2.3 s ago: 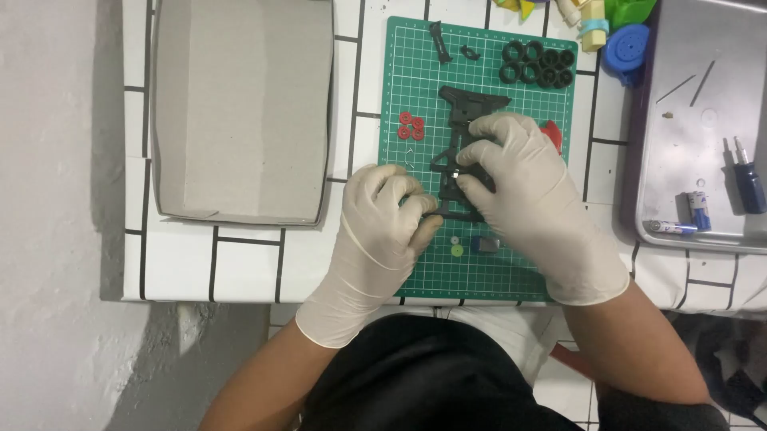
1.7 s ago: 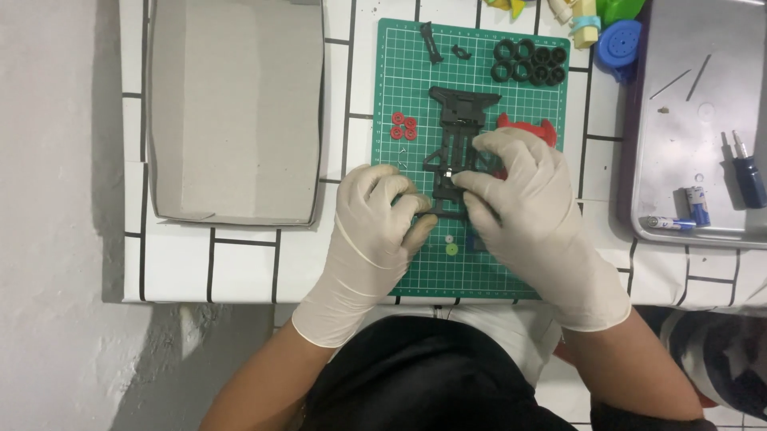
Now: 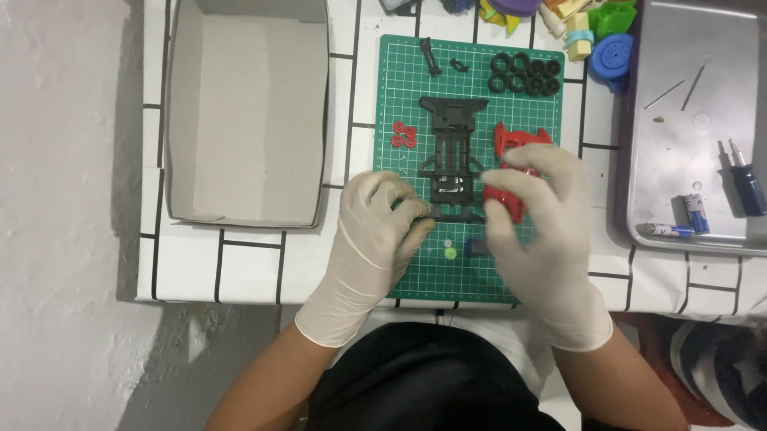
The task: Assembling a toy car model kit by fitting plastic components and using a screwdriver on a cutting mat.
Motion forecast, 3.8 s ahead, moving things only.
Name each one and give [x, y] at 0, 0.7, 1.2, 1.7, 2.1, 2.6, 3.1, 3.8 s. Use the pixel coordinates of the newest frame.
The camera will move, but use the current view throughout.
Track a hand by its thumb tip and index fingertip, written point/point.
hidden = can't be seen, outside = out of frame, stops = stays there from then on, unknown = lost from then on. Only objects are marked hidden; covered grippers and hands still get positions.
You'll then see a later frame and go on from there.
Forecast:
small silver motor with blue cap: [476, 248] [476, 248] [476, 248] [474, 247] [466, 248] [460, 242] [459, 239] [450, 249]
left hand: [436, 212]/[425, 209] [439, 212]/[427, 207] [441, 217]/[427, 207] [442, 224]/[432, 204] [456, 242]/[443, 232] [456, 250]/[442, 240] [437, 236]/[441, 232] [456, 246]/[441, 234]

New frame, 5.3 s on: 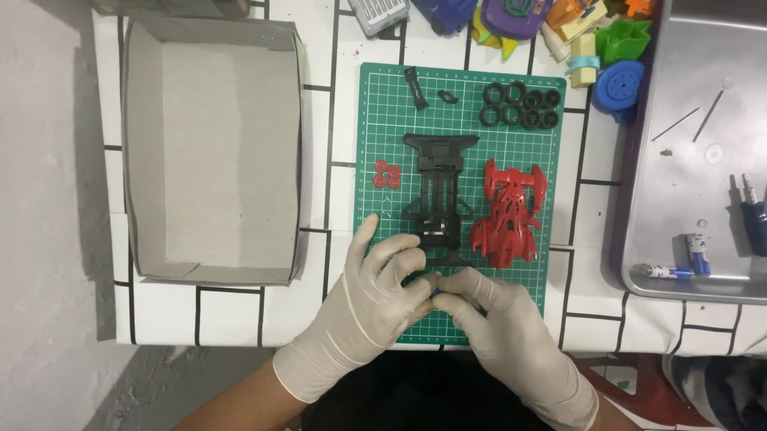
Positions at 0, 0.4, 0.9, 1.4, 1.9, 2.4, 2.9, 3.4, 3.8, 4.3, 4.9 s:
small silver motor with blue cap: hidden hidden [418, 315] [365, 325] [414, 352] [476, 225] [440, 225] [434, 227] stops
left hand: [436, 288]/[421, 287] [434, 290]/[417, 288] [438, 323]/[416, 301] [359, 330]/[380, 324] [417, 376]/[419, 349] [434, 285]/[414, 205] [425, 249]/[425, 197] [423, 246]/[426, 197] [423, 245]/[425, 197] [422, 243]/[426, 197] [416, 246]/[425, 200]
right hand: [437, 301]/[433, 298] [434, 301]/[433, 298] [479, 337]/[460, 288] [468, 365]/[445, 349] [433, 360]/[431, 351] [474, 246]/[480, 206] [447, 235]/[437, 211] [440, 231]/[433, 217] [440, 233]/[434, 217] [440, 230]/[438, 218] [439, 234]/[437, 232]

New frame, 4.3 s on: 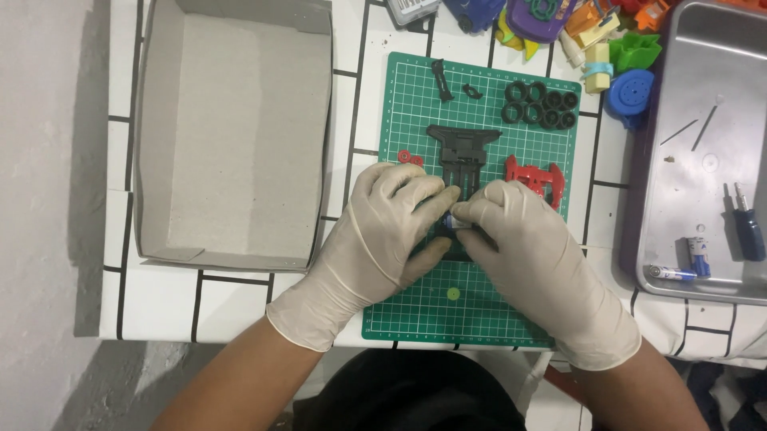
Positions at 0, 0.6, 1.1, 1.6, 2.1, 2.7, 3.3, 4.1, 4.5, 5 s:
black plastic car chassis: [461, 188] [461, 191] [462, 198] [463, 199] [462, 199] [464, 198] [467, 198] stops
blue and white AA battery: [699, 256] [699, 256] [699, 256] [699, 256] [699, 256] [699, 256] [699, 256] [699, 256] [699, 256] [633, 241]
left hand: [448, 237]/[455, 191] [441, 240]/[456, 192] [445, 248]/[464, 198] [452, 246]/[465, 205] [453, 245]/[463, 209] [454, 246]/[462, 211] [453, 245]/[463, 210] [444, 228]/[454, 190] [448, 233]/[454, 198] [468, 254]/[457, 216]
right hand: [464, 227]/[461, 214] [461, 231]/[459, 229] [485, 223]/[472, 197] [524, 208]/[493, 202] [498, 224]/[474, 212] [497, 221]/[477, 211] [496, 221]/[477, 209] [555, 174]/[544, 163] [534, 182]/[529, 185] [724, 250]/[731, 232]

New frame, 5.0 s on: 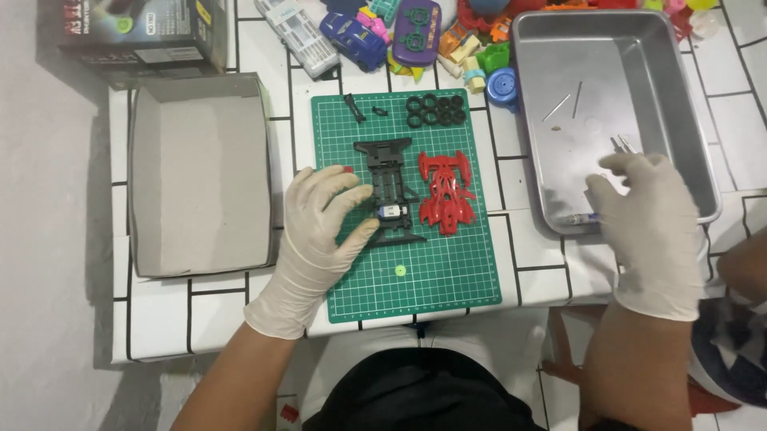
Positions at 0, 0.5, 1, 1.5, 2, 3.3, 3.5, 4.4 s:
black plastic car chassis: [388, 192] [388, 192] [389, 191] [389, 188] [389, 191] [365, 197] [368, 193] [398, 191]
small silver motor with blue cap: [388, 211] [388, 211] [388, 211] [388, 211] [388, 211] [354, 223] [357, 219] [394, 213]
blue and white AA battery: [540, 195] [467, 191] [386, 187] [382, 192] [381, 183] [360, 189] [364, 186] [402, 129]
left hand: [376, 216]/[366, 192] [392, 238]/[373, 190] [381, 232]/[367, 187] [379, 235]/[375, 185] [378, 236]/[374, 187] [351, 180]/[346, 152] [357, 173]/[351, 147] [387, 188]/[358, 135]
right hand: [595, 180]/[604, 167] [616, 163]/[617, 141] [398, 194]/[382, 183] [386, 211]/[380, 202] [386, 203]/[381, 179] [379, 202]/[359, 165] [378, 196]/[367, 175] [418, 130]/[407, 115]

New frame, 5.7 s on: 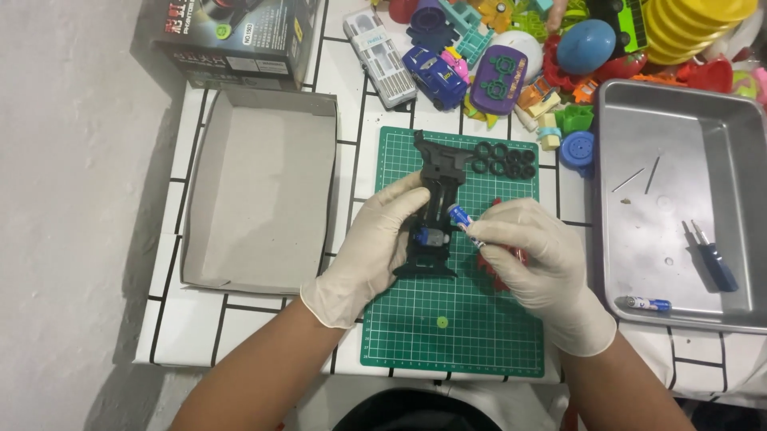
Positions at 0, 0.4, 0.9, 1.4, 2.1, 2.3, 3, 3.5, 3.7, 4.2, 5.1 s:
black plastic car chassis: [436, 210] [438, 219] [437, 219] [437, 216] [440, 221] [441, 222] [441, 219] [443, 218] [450, 220] [457, 230] [460, 231]
small silver motor with blue cap: [430, 237] [432, 246] [433, 246] [433, 243] [435, 249] [436, 249] [434, 247] [437, 244] [444, 246] [451, 255] [452, 258]
blue and white AA battery: [466, 225] [481, 251] [463, 241] [472, 220] [441, 217] [442, 216] [440, 216] [439, 210] [443, 212] [452, 221] [453, 224]
blue and white AA battery: [647, 304] [647, 304] [647, 304] [647, 304] [647, 304] [647, 304] [647, 304] [647, 304] [647, 304] [639, 300] [509, 229]
left hand: [435, 198]/[438, 172] [427, 202]/[432, 173] [426, 201]/[433, 173] [423, 202]/[434, 174] [431, 199]/[445, 175] [434, 198]/[450, 176] [432, 199]/[448, 179] [453, 219]/[452, 168] [450, 212]/[450, 168] [466, 226]/[473, 184] [466, 229]/[475, 187]
right hand: [476, 244]/[472, 228] [484, 235]/[468, 234] [458, 239]/[458, 233] [477, 235]/[478, 214] [446, 239]/[443, 220] [447, 234]/[444, 215] [443, 231]/[444, 208] [474, 233]/[436, 212] [506, 242]/[474, 215] [664, 301]/[646, 280] [514, 233]/[522, 206]

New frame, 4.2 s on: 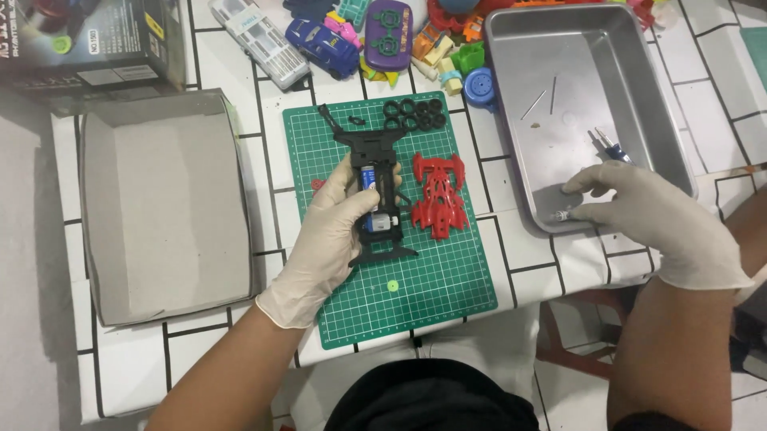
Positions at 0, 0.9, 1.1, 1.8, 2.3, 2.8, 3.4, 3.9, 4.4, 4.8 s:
blue and white AA battery: [369, 188] [371, 190] [371, 188] [371, 191] [373, 192] [373, 192] [375, 193] [374, 191] [382, 199] [559, 145]
blue and white AA battery: [568, 215] [421, 183] [393, 181] [382, 192] [384, 193] [383, 193] [395, 188] [410, 193] [424, 199] [538, 182]
left hand: [382, 189]/[381, 146] [383, 192]/[383, 149] [383, 191]/[379, 144] [387, 199]/[379, 144] [388, 198]/[378, 142] [387, 201]/[379, 147] [389, 199]/[383, 148] [379, 194]/[383, 155] [366, 175]/[390, 173] [360, 180]/[379, 153]
right hand: [582, 210]/[566, 195] [425, 183]/[424, 154] [395, 187]/[399, 163] [390, 192]/[391, 164] [390, 191]/[400, 167] [389, 194]/[394, 169] [390, 195]/[396, 175] [386, 202]/[383, 192] [375, 207]/[382, 205] [561, 134]/[536, 153]

